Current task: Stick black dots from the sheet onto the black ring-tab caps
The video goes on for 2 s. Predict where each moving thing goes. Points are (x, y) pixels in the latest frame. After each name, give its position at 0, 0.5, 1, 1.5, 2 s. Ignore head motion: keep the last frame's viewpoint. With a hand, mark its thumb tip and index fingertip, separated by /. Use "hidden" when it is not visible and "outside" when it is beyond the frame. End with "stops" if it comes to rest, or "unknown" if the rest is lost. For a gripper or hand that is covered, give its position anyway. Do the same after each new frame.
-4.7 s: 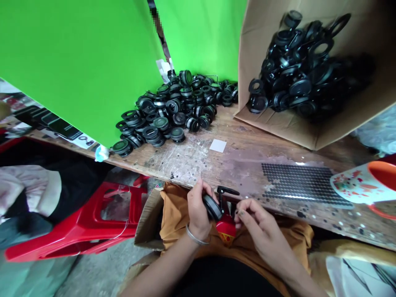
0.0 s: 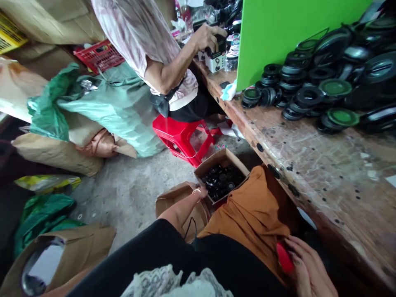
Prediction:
right hand: (294, 260)/(285, 244) (279, 253)/(272, 246) outside outside outside

